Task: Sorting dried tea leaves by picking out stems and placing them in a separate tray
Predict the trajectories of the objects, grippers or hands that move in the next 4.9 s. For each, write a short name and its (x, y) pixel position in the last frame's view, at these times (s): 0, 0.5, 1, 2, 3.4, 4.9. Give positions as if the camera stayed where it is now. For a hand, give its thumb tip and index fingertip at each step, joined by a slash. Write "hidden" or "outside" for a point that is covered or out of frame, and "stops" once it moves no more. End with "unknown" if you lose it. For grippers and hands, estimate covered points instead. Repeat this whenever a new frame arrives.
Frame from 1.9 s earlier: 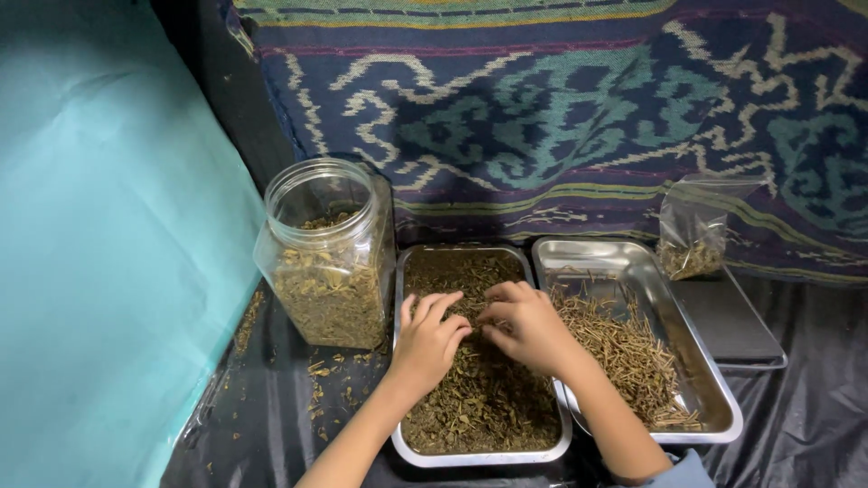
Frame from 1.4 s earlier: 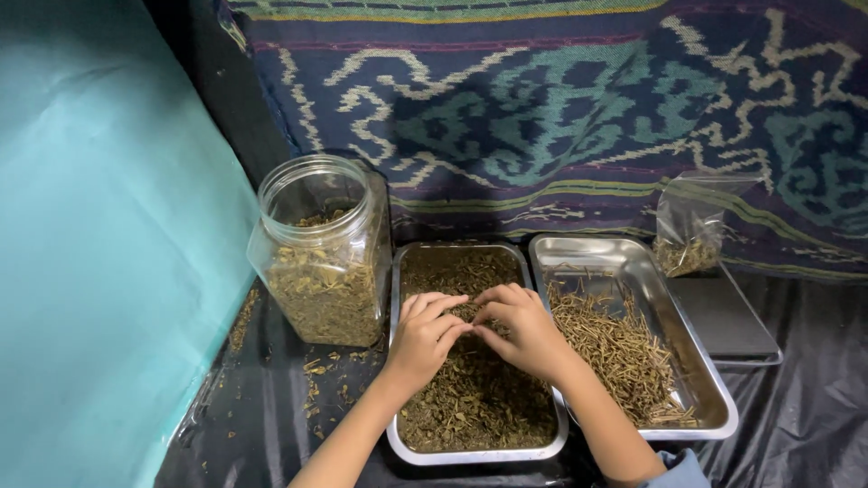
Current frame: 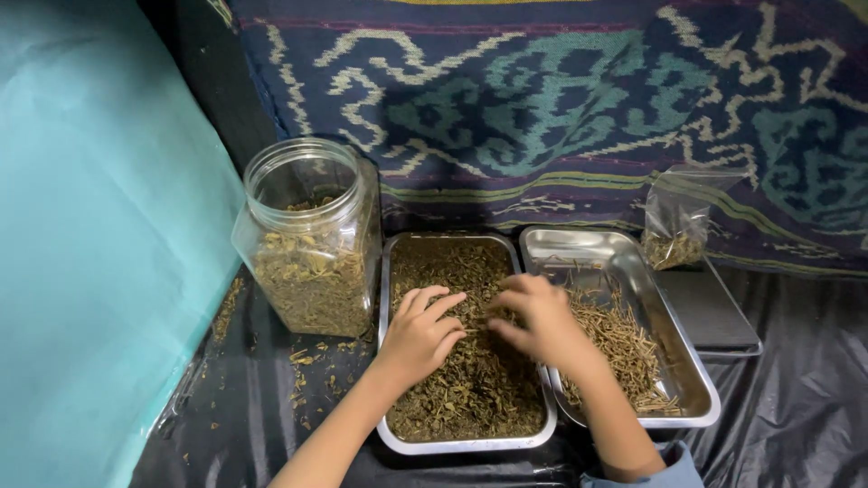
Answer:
left hand: (461, 328)/(455, 330) (459, 340)/(471, 329) (468, 361)/(472, 332) (459, 331)/(452, 323) (457, 333)/(455, 325) (482, 390)/(494, 354)
right hand: (493, 325)/(491, 313) (510, 312)/(520, 311) (539, 345)/(530, 331) (478, 339)/(480, 328) (474, 344)/(476, 336) (543, 309)/(561, 286)

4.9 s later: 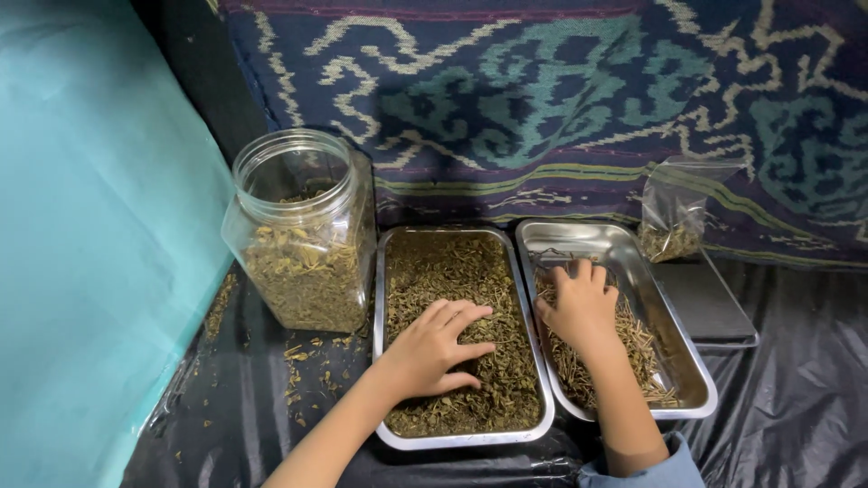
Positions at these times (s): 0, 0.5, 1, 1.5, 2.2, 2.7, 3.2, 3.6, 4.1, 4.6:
dried tea leaf: hidden hidden (469, 332) (462, 323) (439, 262) hidden hidden hidden hidden hidden
left hand: (480, 383)/(491, 347) (473, 351)/(470, 345) (465, 336)/(464, 338) (461, 326)/(460, 328) (431, 246)/(433, 250) (296, 178)/(283, 174) (450, 307)/(444, 294) (471, 368)/(446, 355) (466, 343)/(461, 340) (467, 345)/(464, 337)
right hand: (541, 303)/(558, 279) (509, 315)/(509, 295) (479, 340)/(483, 336) (558, 298)/(584, 279) (532, 301)/(545, 287) (531, 302)/(543, 288) (528, 301)/(545, 285) (527, 300)/(547, 285) (515, 306)/(532, 282) (480, 333)/(479, 325)

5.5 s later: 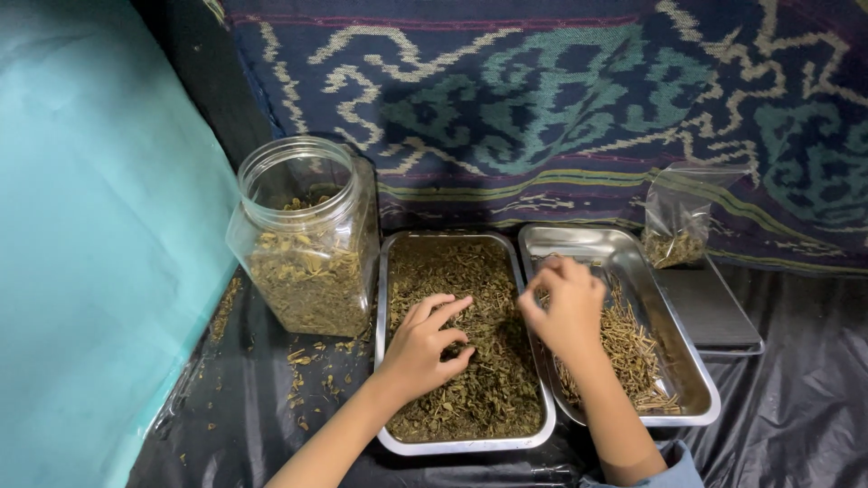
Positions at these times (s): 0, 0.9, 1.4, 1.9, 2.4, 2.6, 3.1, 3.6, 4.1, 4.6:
dried tea leaf: hidden hidden (461, 318) (460, 323) (455, 315) (454, 315) (455, 305) (311, 163) hidden hidden
left hand: (470, 351)/(463, 348) (459, 322)/(455, 320) (459, 322)/(456, 320) (459, 327)/(456, 323) (456, 320)/(452, 315) (453, 319)/(451, 314) (455, 302)/(451, 302) (316, 173)/(304, 171) (389, 197)/(394, 200) (475, 374)/(460, 358)
right hand: (528, 293)/(533, 289) (494, 311)/(490, 307) (477, 329)/(480, 314) (466, 336)/(471, 331) (470, 333)/(479, 333) (507, 306)/(515, 310) (543, 318)/(555, 298) (525, 316)/(534, 313) (524, 316)/(526, 317) (524, 319)/(528, 318)

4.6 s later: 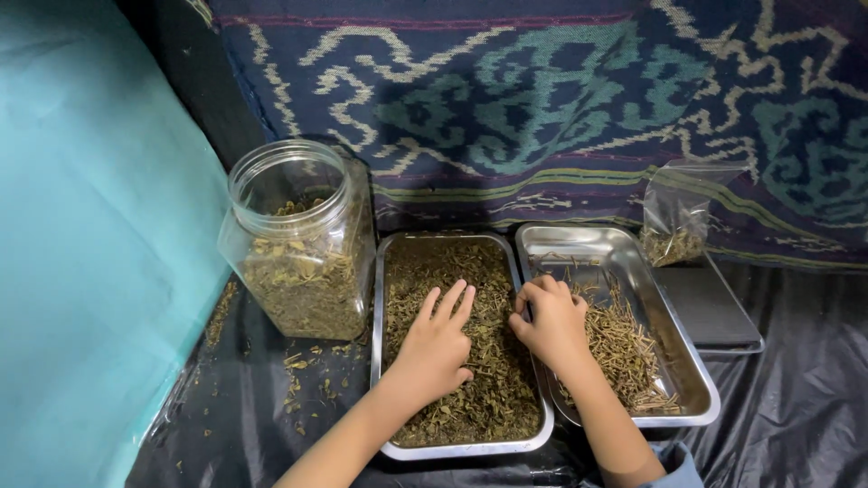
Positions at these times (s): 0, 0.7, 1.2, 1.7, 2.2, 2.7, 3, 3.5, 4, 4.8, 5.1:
dried tea leaf: hidden hidden (473, 324) (470, 323) (423, 258) hidden hidden hidden hidden hidden hidden
left hand: (469, 375)/(454, 359) (467, 354)/(459, 350) (466, 331)/(465, 328) (465, 327)/(464, 325) (428, 255)/(418, 258) (293, 181)/(299, 190) (319, 184)/(317, 185) (414, 304)/(423, 296) (417, 336)/(418, 307) (445, 329)/(456, 321) (458, 345)/(466, 334)
right hand: (518, 319)/(522, 318) (513, 318)/(515, 318) (488, 332)/(490, 326) (478, 334)/(482, 330) (528, 296)/(537, 298) (553, 306)/(562, 307) (551, 310)/(564, 309) (544, 300)/(557, 312) (533, 309)/(548, 318) (487, 320)/(489, 317) (480, 337)/(477, 328)

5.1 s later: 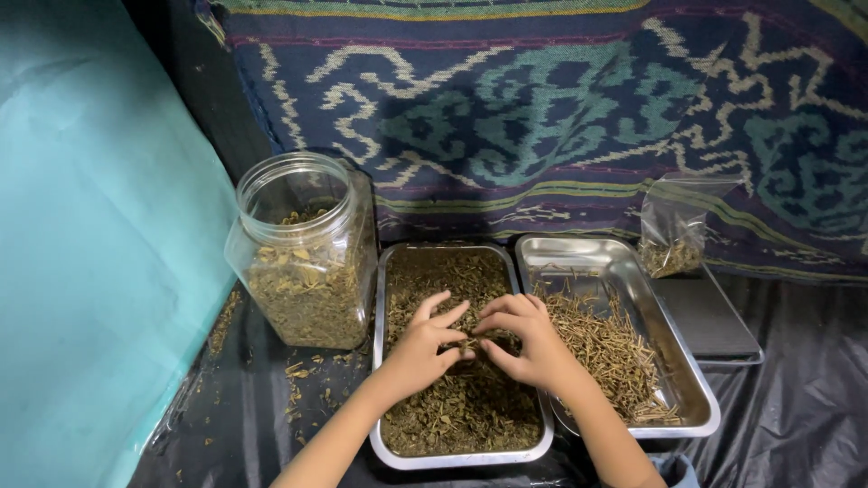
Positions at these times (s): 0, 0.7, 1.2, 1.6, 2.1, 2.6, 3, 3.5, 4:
dried tea leaf sprig: (468, 344) (470, 340) (472, 333) (462, 329) (466, 328) (460, 331) (459, 336) (445, 291) (323, 188)
left hand: (460, 354)/(468, 344) (476, 353)/(479, 337) (474, 349)/(477, 334) (472, 341)/(472, 326) (471, 342)/(472, 327) (469, 342)/(470, 328) (457, 330)/(466, 326) (427, 281)/(434, 284) (332, 209)/(327, 201)
right hand: (482, 347)/(478, 337) (482, 336)/(479, 336) (494, 326)/(496, 326) (555, 301)/(562, 299) (478, 348)/(478, 343) (520, 312)/(525, 314) (551, 317)/(566, 301) (539, 318)/(545, 306) (537, 322)/(541, 311)

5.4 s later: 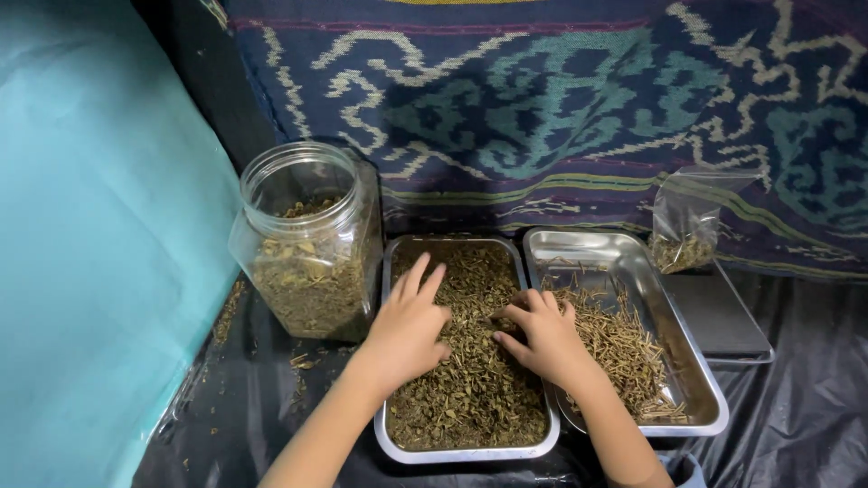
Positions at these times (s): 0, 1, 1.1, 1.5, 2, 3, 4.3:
left hand: (447, 354)/(445, 331) (472, 344)/(472, 337) (477, 346)/(475, 337) (480, 349)/(476, 341) (477, 343)/(477, 335) stops
right hand: (500, 334)/(499, 320) (496, 333)/(492, 322) (494, 332)/(488, 324) (494, 329)/(491, 331) (542, 311)/(546, 299) (490, 332)/(492, 334) (486, 338)/(491, 334)

